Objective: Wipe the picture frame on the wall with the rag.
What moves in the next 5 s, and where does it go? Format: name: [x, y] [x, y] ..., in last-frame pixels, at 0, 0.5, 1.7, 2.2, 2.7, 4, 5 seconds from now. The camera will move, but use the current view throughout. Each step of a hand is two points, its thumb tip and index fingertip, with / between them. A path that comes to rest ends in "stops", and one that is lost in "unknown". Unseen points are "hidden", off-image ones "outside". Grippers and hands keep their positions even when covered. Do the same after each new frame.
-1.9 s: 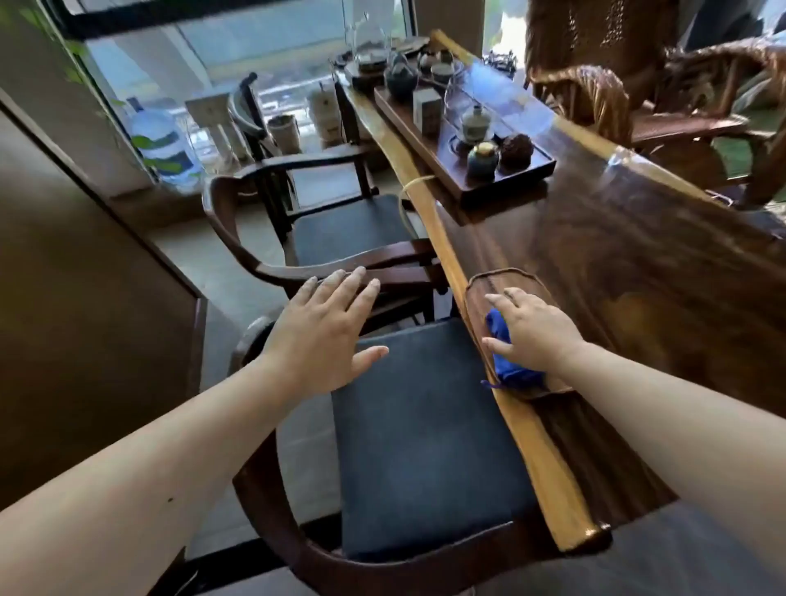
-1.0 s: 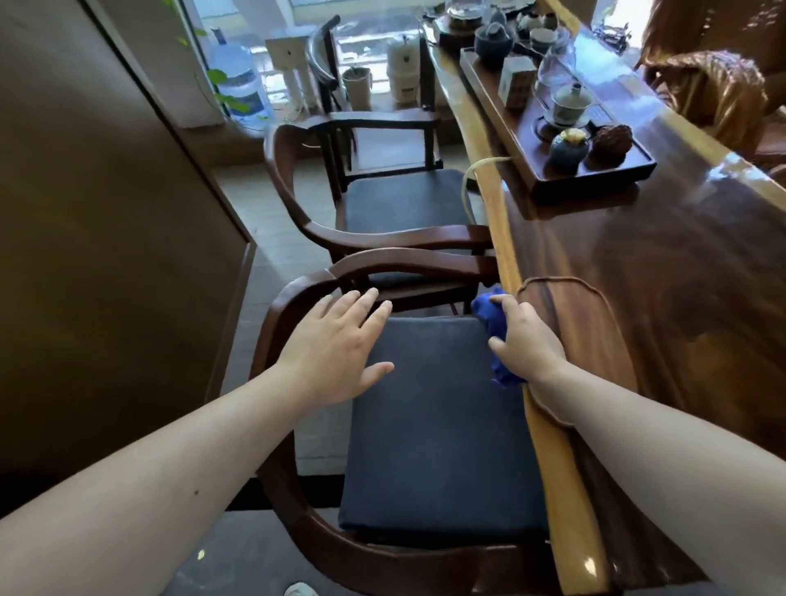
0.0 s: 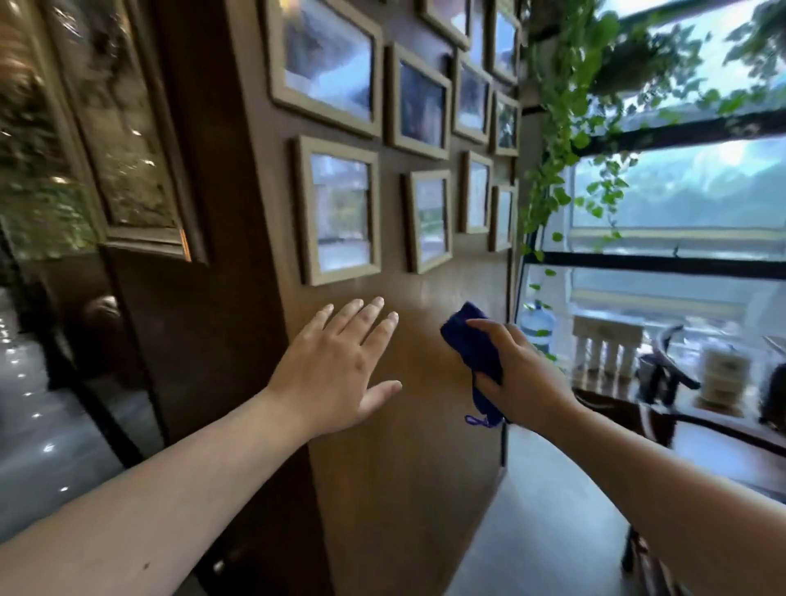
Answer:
blue rag: [479, 359] [370, 215] [345, 61] [330, 66] [370, 86] [361, 188] [349, 217]
left hand: [404, 384]/[389, 314] [314, 235]/[300, 164] [322, 104]/[280, 34] [322, 105]/[281, 32] [327, 108]/[282, 32] [323, 195]/[307, 148] [321, 190]/[309, 149]
right hand: [475, 370]/[471, 319] [373, 231]/[367, 184] [340, 64]/[334, 17] [321, 78]/[314, 24] [363, 84]/[372, 48] [354, 190]/[354, 163] [340, 219]/[338, 199]

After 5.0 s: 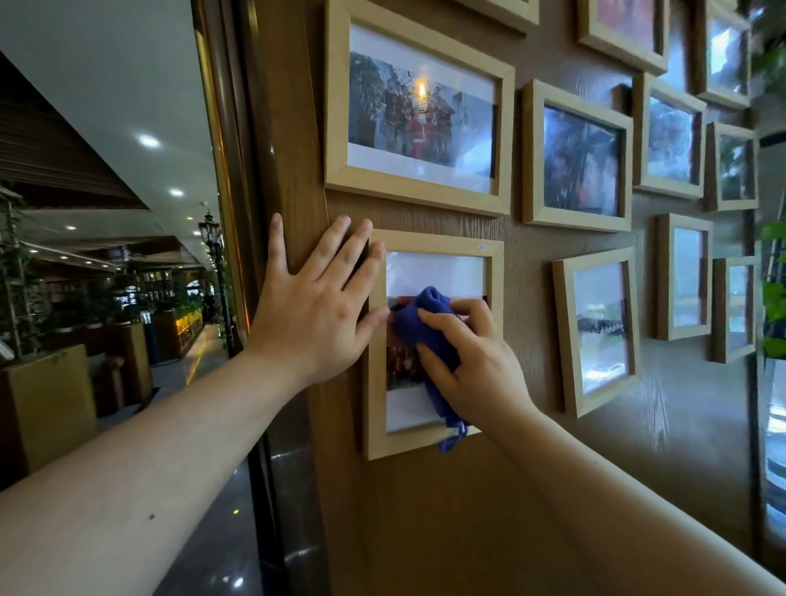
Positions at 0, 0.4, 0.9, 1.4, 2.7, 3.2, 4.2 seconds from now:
blue rag: [431, 348] [439, 369] [467, 396] [472, 417] [634, 316] [597, 312] [620, 350]
left hand: [387, 305]/[374, 244] [387, 307]/[374, 244] [389, 310]/[374, 245] [387, 310]/[374, 245] [605, 319]/[595, 254] [581, 325]/[578, 254] [583, 329]/[578, 255]
right hand: [419, 348]/[422, 312] [429, 375]/[438, 335] [458, 400]/[458, 375] [465, 429]/[459, 406] [634, 294]/[633, 271] [592, 314]/[591, 287] [612, 347]/[611, 323]

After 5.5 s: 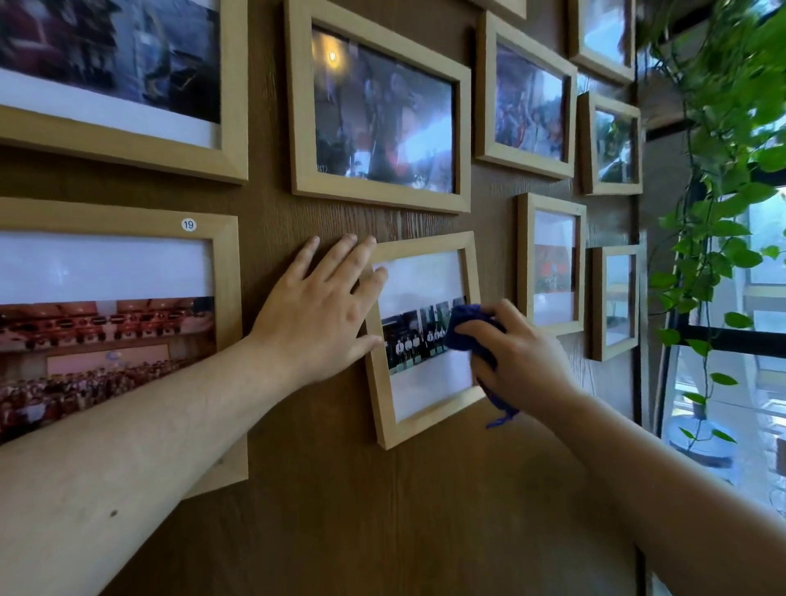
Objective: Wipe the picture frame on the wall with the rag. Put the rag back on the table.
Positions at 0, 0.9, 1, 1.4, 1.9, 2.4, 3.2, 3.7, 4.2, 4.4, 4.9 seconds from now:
blue rag: [475, 348] [333, 100] [330, 96] [418, 130] [342, 116] [393, 136] [458, 182] [476, 199] [693, 287] outside hidden
left hand: [382, 338]/[376, 263] [335, 161]/[289, 73] [332, 167]/[292, 83] [332, 173]/[294, 94] [329, 176]/[288, 103] [331, 177]/[295, 87] [335, 180]/[293, 91] [386, 234]/[367, 160] [528, 344]/[516, 258] [782, 500]/[728, 337] unknown
right hand: [473, 353]/[463, 328] [325, 64]/[333, 8] [317, 84]/[325, 19] [422, 115]/[426, 64] [344, 139]/[334, 80] [388, 152]/[379, 109] [468, 199]/[448, 175] [477, 205]/[453, 173] [709, 282]/[641, 244] outside unknown

